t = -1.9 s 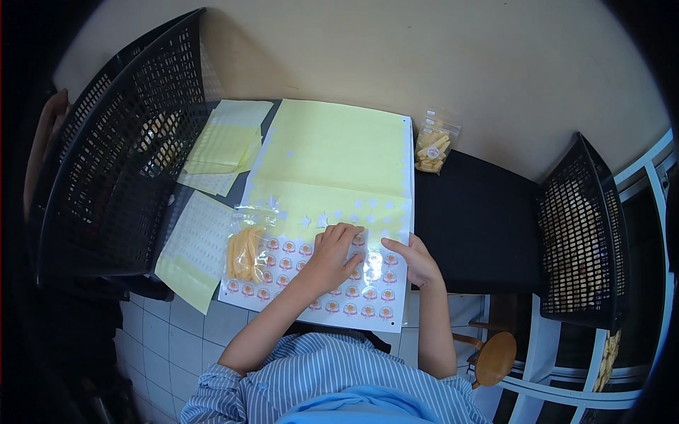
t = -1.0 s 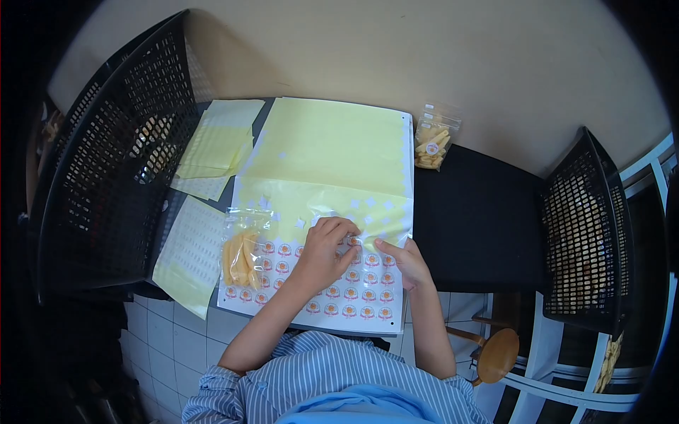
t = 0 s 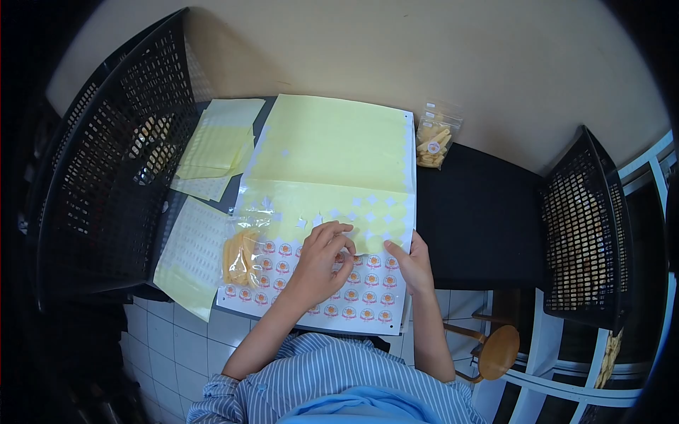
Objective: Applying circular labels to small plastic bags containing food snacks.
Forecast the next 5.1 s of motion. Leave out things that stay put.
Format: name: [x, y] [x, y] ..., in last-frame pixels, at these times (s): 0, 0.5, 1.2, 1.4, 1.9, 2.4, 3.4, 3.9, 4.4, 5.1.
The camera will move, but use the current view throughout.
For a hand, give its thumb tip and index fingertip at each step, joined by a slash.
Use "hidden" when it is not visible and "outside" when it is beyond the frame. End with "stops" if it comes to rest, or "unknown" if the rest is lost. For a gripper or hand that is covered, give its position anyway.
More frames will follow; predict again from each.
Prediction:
round logo sticker: [355, 252] [358, 243] [385, 226] [379, 217] [308, 250] [243, 250] [242, 251] [237, 252] [242, 256] [266, 271]
clear bag of yellow snack sticks: [243, 253] [243, 253] [243, 253] [243, 253] [243, 253] [253, 255] [248, 254] [245, 255] [245, 257] [269, 265]
left hand: [347, 259]/[349, 253] [355, 245]/[355, 239] [371, 228]/[377, 221] [353, 224]/[371, 214] [258, 253]/[261, 226] [252, 277]/[224, 237] [259, 281]/[236, 237] [260, 282]/[237, 237] [258, 282]/[233, 240] [281, 279]/[262, 232]
right hand: [386, 243]/[388, 229] [372, 251]/[419, 215] [376, 254]/[420, 215] [374, 250]/[401, 222] [316, 255]/[322, 252] [259, 243]/[263, 240] [261, 245]/[268, 243] [260, 250]/[265, 237] [268, 256]/[297, 224] [294, 262]/[346, 226]

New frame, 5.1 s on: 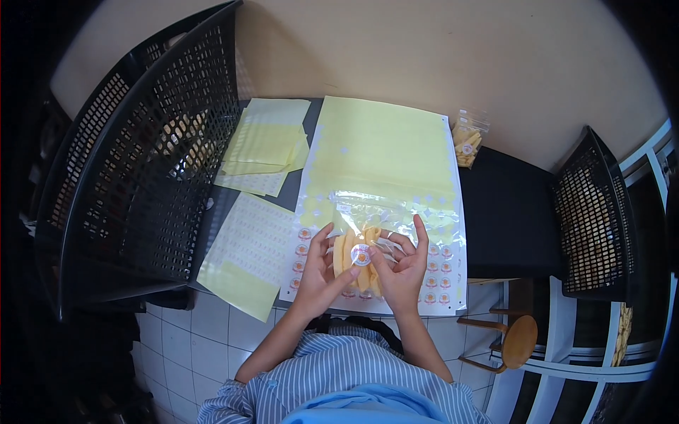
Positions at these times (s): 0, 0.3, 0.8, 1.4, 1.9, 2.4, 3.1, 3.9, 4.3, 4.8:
round logo sticker: [362, 255] [402, 252] [513, 185] [472, 160] [473, 161] [473, 161] hidden hidden hidden hidden
clear bag of yellow snack sticks: [359, 251] [396, 247] [509, 179] [469, 155] stops
clear bag of yellow snack sticks: hidden hidden hidden hidden [195, 160] [195, 160] [195, 160] [199, 152] [154, 81] [88, 149]
left hand: [358, 268]/[333, 224] [391, 253]/[370, 218] [317, 240]/[285, 209] [228, 284]/[202, 278] [251, 277]/[226, 268] [102, 342]/[90, 343] [95, 140]/[97, 128] [175, 188]/[191, 166] [134, 75]/[132, 69] unknown
right hand: [371, 250]/[414, 216] [403, 248]/[436, 216] [502, 187]/[511, 181] [464, 161]/[471, 154] [470, 169]/[483, 160] [473, 216]/[476, 196] [265, 280]/[265, 252] [264, 278]/[266, 253] [257, 271]/[260, 240] [212, 265]/[283, 129]

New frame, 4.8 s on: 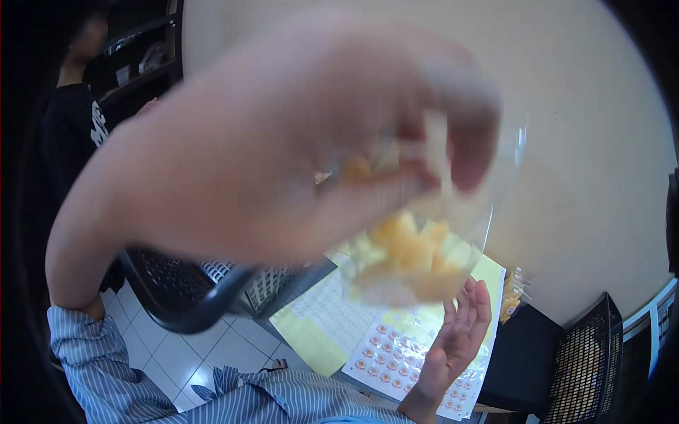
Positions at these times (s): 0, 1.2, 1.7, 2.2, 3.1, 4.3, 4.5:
clear bag of yellow snack sticks: [414, 244] [332, 343] [284, 368] [269, 362] [265, 357] [246, 355] [249, 353]
small yellow sheet of tiny white labels: [324, 321] [324, 321] [324, 321] [326, 319] [318, 335] [305, 337] [304, 339]
left hand: [415, 197]/[444, 172] [339, 360]/[334, 333] [299, 388]/[296, 360] [286, 378]/[274, 357] [280, 358]/[273, 347] [285, 370]/[264, 348] [288, 371]/[268, 349]
right hand: [415, 352]/[469, 282] [341, 363]/[349, 347] [304, 388]/[312, 366] [306, 328]/[308, 308] [298, 349]/[300, 332] [291, 366]/[292, 351] [292, 365]/[293, 352]

